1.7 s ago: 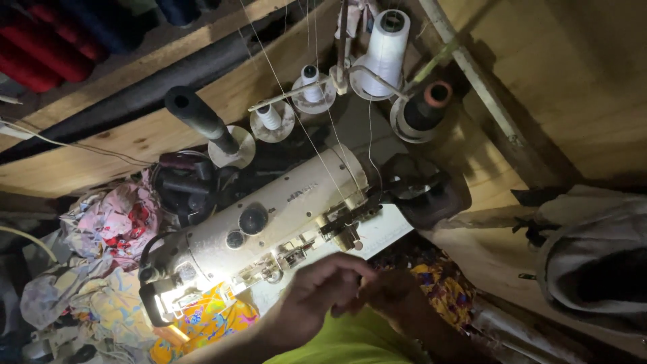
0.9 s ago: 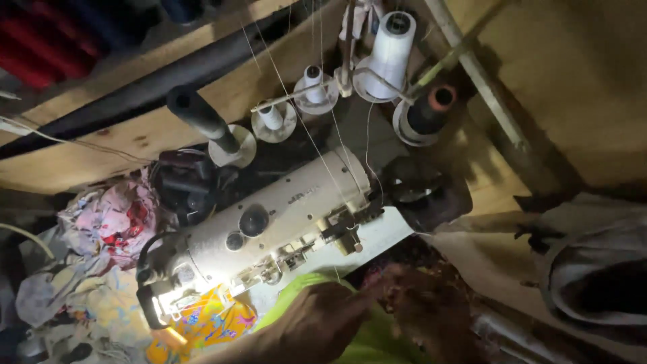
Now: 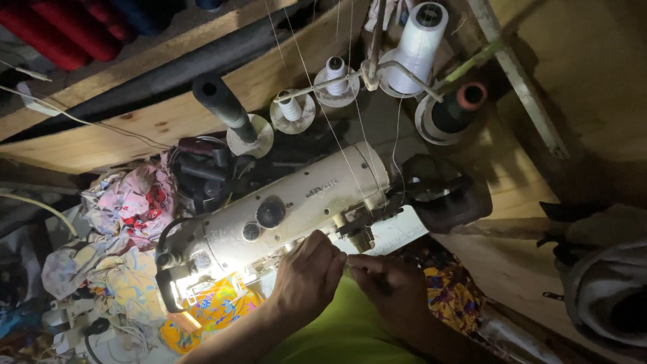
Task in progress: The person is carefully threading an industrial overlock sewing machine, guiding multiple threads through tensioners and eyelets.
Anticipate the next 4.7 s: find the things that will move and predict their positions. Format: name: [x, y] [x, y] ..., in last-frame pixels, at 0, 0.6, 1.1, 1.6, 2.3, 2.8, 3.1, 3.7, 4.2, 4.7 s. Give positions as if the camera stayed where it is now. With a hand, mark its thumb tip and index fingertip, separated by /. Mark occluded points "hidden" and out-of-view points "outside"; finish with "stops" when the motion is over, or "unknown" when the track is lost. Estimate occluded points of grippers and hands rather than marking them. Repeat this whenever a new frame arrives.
black thread snips: [380, 282] [379, 270] [373, 268] [372, 266] [373, 263] [372, 263] [370, 262] [368, 263] stops
white sewing thread: [346, 261] [338, 238] [342, 236] stops
left hand: [342, 256]/[333, 263] [333, 245]/[322, 258] [333, 244]/[332, 239] stops
right hand: [354, 270]/[351, 260] [361, 258]/[352, 249] [361, 248]/[354, 241] [361, 251]/[350, 241] [360, 249]/[352, 242] [356, 251]/[351, 241] [354, 250]/[349, 239] [357, 256]/[349, 246] [362, 254]/[353, 242] [352, 252]/[348, 245]

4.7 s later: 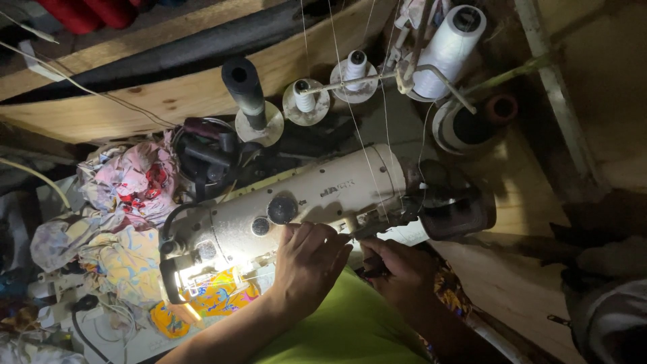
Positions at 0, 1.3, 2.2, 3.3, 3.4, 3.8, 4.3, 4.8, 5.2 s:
black thread snips: [376, 271] [375, 269] [373, 269] [374, 268] [374, 267] [374, 268] [372, 266] [386, 280] [352, 309]
white sewing thread: [355, 238] [355, 238] [354, 238] [355, 237] [355, 237] [354, 237] [353, 238] [320, 238] [307, 251]
left hand: [350, 244]/[345, 238] [345, 241]/[343, 243] [345, 240]/[343, 242] [340, 240]/[342, 243] [340, 240]/[342, 243] [341, 239]/[343, 242] [339, 241]/[342, 248] [309, 248]/[311, 256] [292, 258]/[295, 261]
right hand: [363, 257]/[360, 250] [375, 264]/[364, 246] [370, 263]/[360, 245] [368, 269]/[363, 245] [372, 261]/[365, 245] [369, 261]/[363, 245] [367, 265]/[360, 244] [361, 269]/[355, 253] [339, 295]/[329, 266]

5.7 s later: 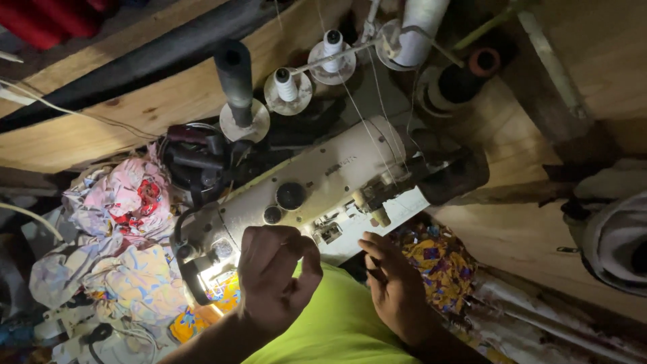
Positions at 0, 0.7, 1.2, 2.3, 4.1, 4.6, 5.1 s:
black thread snips: [377, 274] [380, 268] hidden [417, 222] hidden hidden hidden
white sewing thread: [318, 235] hidden hidden [376, 213] [378, 248] [414, 290] [398, 255]
left hand: [311, 251]/[311, 253] [307, 280]/[307, 269] [370, 244]/[364, 253] [368, 225]/[359, 242] [400, 290]/[400, 289] [441, 292]/[427, 270] [392, 237]/[407, 244]
right hand: [371, 263]/[360, 243] [371, 258]/[371, 232] [388, 240]/[389, 237] [395, 214]/[404, 221] [504, 251]/[512, 266] [450, 304]/[448, 299] [391, 282]/[394, 283]

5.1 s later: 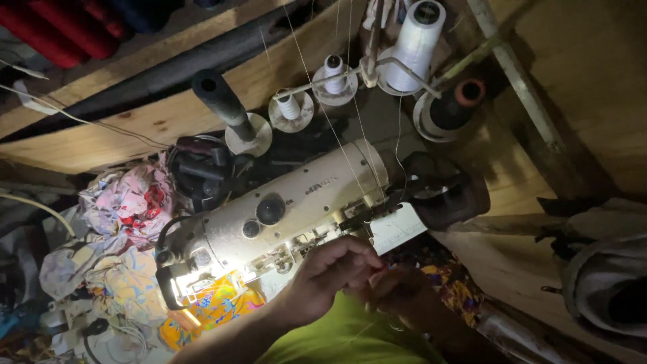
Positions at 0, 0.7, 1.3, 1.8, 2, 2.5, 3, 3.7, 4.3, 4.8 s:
black thread snips: hidden [491, 248] [443, 267] [392, 287] [382, 281] [364, 287] [356, 265] [351, 256] [345, 257] [342, 259]
white sewing thread: [375, 275] [357, 261] [339, 248] [343, 257] [347, 268] [329, 255] [315, 250] [324, 245] stops
left hand: [360, 257]/[377, 266] [360, 289]/[384, 284] [359, 297]/[385, 262] [348, 281]/[350, 276] [340, 278]/[341, 280] [328, 253]/[306, 272] [307, 256]/[294, 271] [316, 258]/[307, 264] stops
right hand: [372, 303]/[374, 304] [484, 249]/[480, 222] [462, 267]/[470, 251] [359, 281]/[372, 309] [352, 281]/[367, 304] [336, 275]/[331, 258] [337, 253]/[335, 251] [338, 250]/[335, 241] [333, 253]/[338, 237] [331, 259]/[333, 241]

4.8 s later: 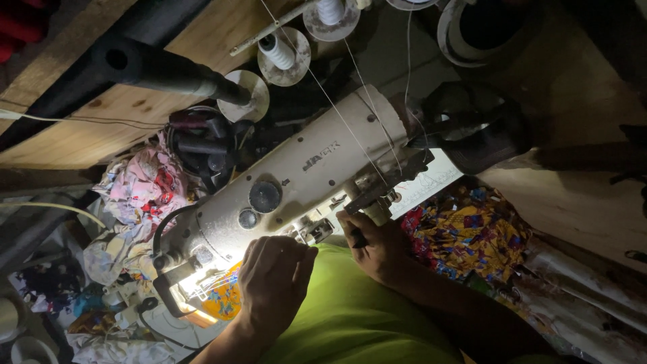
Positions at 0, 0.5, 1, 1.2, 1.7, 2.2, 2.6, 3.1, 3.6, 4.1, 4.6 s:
black thread snips: [356, 235] [348, 231] [348, 230] [348, 229] [355, 293] [345, 266] [337, 245] [331, 245] [332, 246] [333, 244] [325, 250]
white sewing thread: [326, 226] [327, 220] [326, 220] [326, 218] [293, 244] [294, 254] [294, 262] [294, 260] [282, 245] [284, 268] [285, 272]
left hand: [312, 247]/[305, 253] [298, 239]/[300, 241] [317, 230]/[325, 223] [318, 228]/[323, 223] [260, 286]/[254, 282] [262, 295]/[261, 297] [275, 294]/[276, 295] [277, 293]/[279, 296] [264, 263]/[257, 255] [261, 297]/[257, 303] [271, 309]/[267, 309]
right hand: [345, 234]/[343, 216] [340, 228]/[335, 214] [339, 229]/[332, 215] [338, 228]/[332, 215] [352, 259]/[333, 256] [315, 287]/[312, 285] [312, 243]/[314, 246] [309, 238]/[310, 235] [307, 240]/[315, 248] [310, 241]/[313, 250] [304, 244]/[309, 257]

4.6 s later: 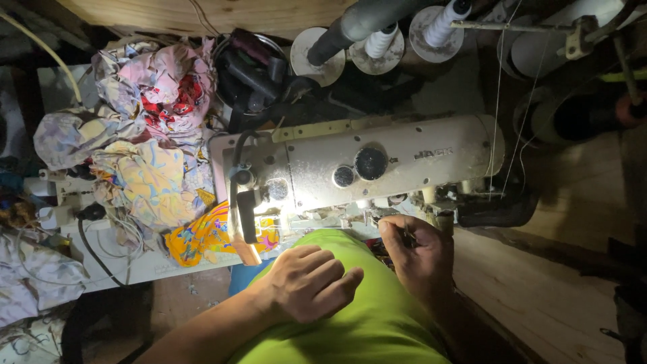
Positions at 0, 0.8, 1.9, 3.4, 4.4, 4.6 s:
white sewing thread: [368, 243] [363, 235] [363, 231] [362, 228] stops
left hand: [357, 273]/[355, 270] [345, 255]/[340, 262] [341, 244]/[339, 251] [339, 239]/[336, 247] [336, 237]/[337, 241] [337, 239]/[337, 240]

